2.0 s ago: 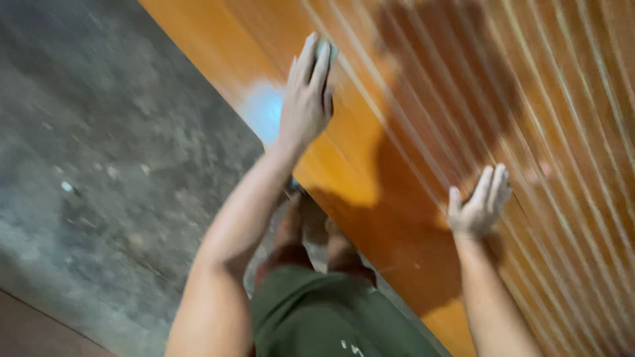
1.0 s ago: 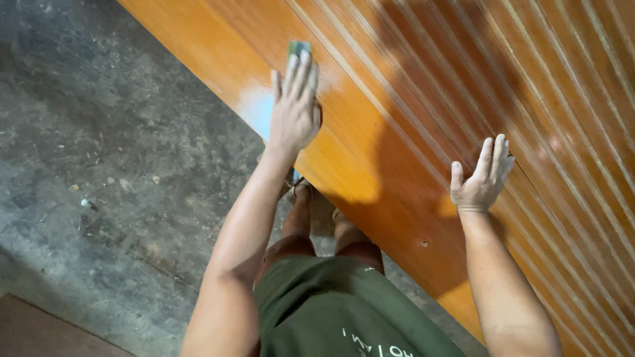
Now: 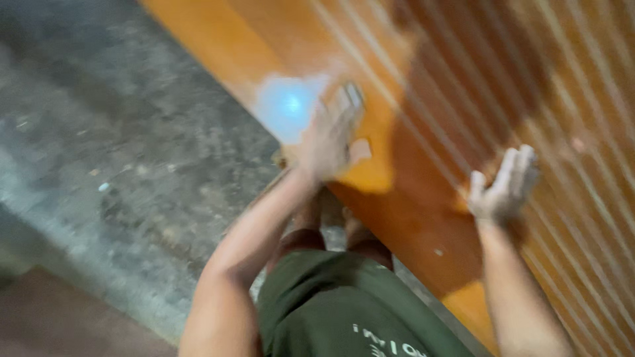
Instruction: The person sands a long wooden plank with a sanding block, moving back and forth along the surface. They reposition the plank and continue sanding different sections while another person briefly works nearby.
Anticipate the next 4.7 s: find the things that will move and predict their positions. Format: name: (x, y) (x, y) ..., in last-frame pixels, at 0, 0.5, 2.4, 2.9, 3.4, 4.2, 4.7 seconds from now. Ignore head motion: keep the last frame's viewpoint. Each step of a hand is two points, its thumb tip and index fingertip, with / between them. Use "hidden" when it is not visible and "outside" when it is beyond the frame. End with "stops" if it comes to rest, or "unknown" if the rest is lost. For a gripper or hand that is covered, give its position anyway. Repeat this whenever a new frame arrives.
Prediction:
small green sanding block: (351, 97) (371, 179) hidden hidden hidden hidden outside
left hand: (365, 146)/(353, 99) (378, 206)/(388, 173) outside unknown

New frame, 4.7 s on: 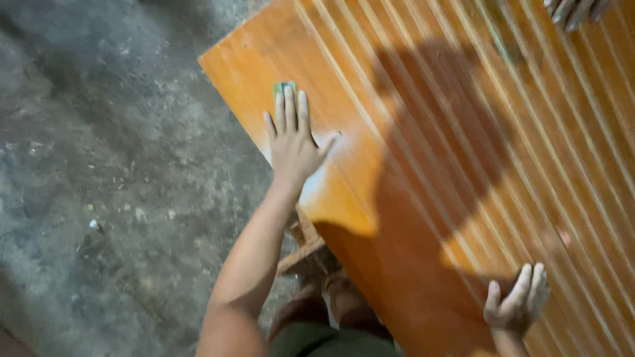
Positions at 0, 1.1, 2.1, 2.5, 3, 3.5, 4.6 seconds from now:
small green sanding block: (285, 92) hidden (402, 276) (399, 246) (435, 295) outside (385, 251)
left hand: (329, 98)/(287, 59) (301, 51)/(254, 21) (395, 308)/(399, 279) (416, 293)/(415, 254) (385, 257)/(383, 225) (424, 230)/(414, 195) (379, 190)/(372, 147)
right hand: (491, 282)/(529, 267) (492, 284)/(530, 269) (472, 279)/(512, 264) (480, 272)/(515, 264) (392, 310)/(444, 309) outside (329, 274)/(387, 266)

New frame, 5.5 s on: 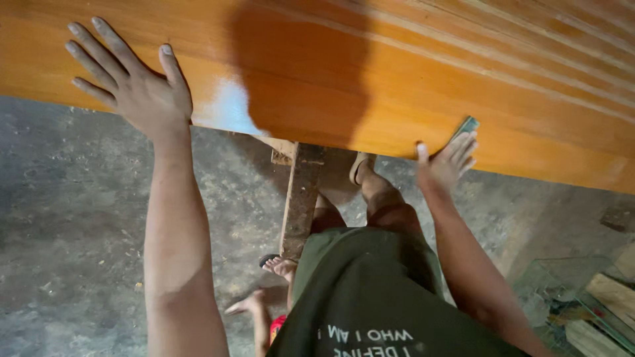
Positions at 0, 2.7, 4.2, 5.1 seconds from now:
small green sanding block: (466, 129) (150, 66) (239, 44) (505, 127)
right hand: (385, 147)/(445, 115) (170, 147)/(156, 80) (209, 118)/(234, 46) (452, 135)/(501, 119)

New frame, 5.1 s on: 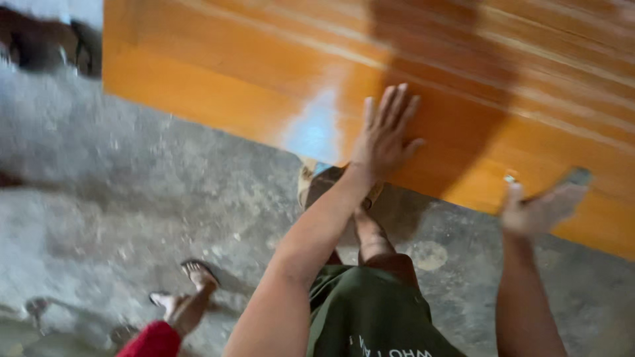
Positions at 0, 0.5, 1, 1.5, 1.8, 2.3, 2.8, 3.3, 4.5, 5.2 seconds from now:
small green sanding block: (576, 179) (429, 108) (300, 58) (326, 55) (390, 79) (462, 106) (434, 126) (431, 164) outside outside
left hand: (425, 143)/(415, 98) (243, 77)/(213, 50) (190, 76)/(162, 50) (190, 80)/(158, 55) (211, 75)/(173, 48) (335, 105)/(327, 62) (358, 117)/(349, 76) (353, 117)/(343, 76) (524, 187)/(539, 151) (571, 200)/(595, 168)
right hand: (507, 180)/(572, 169) (381, 139)/(427, 107) (265, 105)/(297, 51) (279, 103)/(324, 51) (318, 110)/(377, 80) (422, 121)/(483, 111) (408, 151)/(459, 134) (421, 182)/(464, 168) (628, 235)/outside (612, 233)/outside

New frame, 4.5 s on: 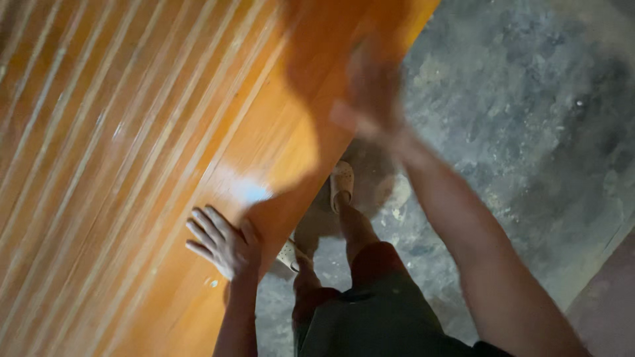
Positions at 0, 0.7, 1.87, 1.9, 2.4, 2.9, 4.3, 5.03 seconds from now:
small green sanding block: (369, 45) (314, 89) outside outside outside outside outside outside
left hand: (246, 213)/(207, 203) (273, 165)/(238, 147) (292, 162)/(253, 147) (291, 164)/(253, 149) (317, 129)/(274, 121) (324, 92)/(282, 90) (368, 16)/(324, 20) (368, 11)/(324, 12)
right hand: (332, 102)/(349, 57) (321, 127)/(325, 78) outside outside outside outside outside outside

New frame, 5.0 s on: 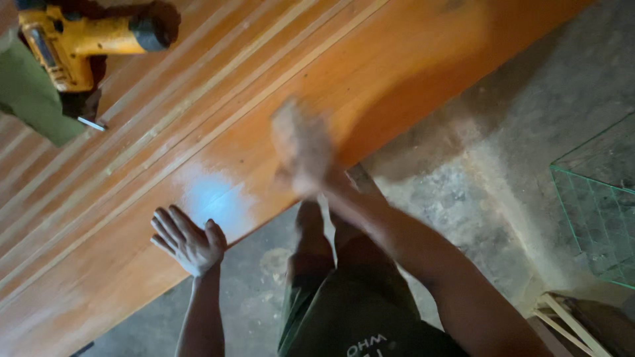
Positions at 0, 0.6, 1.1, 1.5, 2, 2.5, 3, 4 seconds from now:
small green sanding block: (289, 111) (227, 115) (260, 85) (342, 100) (413, 58) outside outside (381, 107)
left hand: (207, 218)/(168, 207) (214, 220)/(174, 209) (223, 214)/(182, 204) (311, 145)/(272, 122) (334, 130)/(295, 105) (332, 131)/(292, 104) (330, 129)/(289, 105) (264, 224)/(225, 225)
right hand: (282, 160)/(297, 112) (260, 165)/(254, 106) (280, 139)/(279, 74) (365, 130)/(370, 93) (440, 52)/(444, 25) (490, 26)/outside (513, 36)/outside (350, 166)/(374, 119)

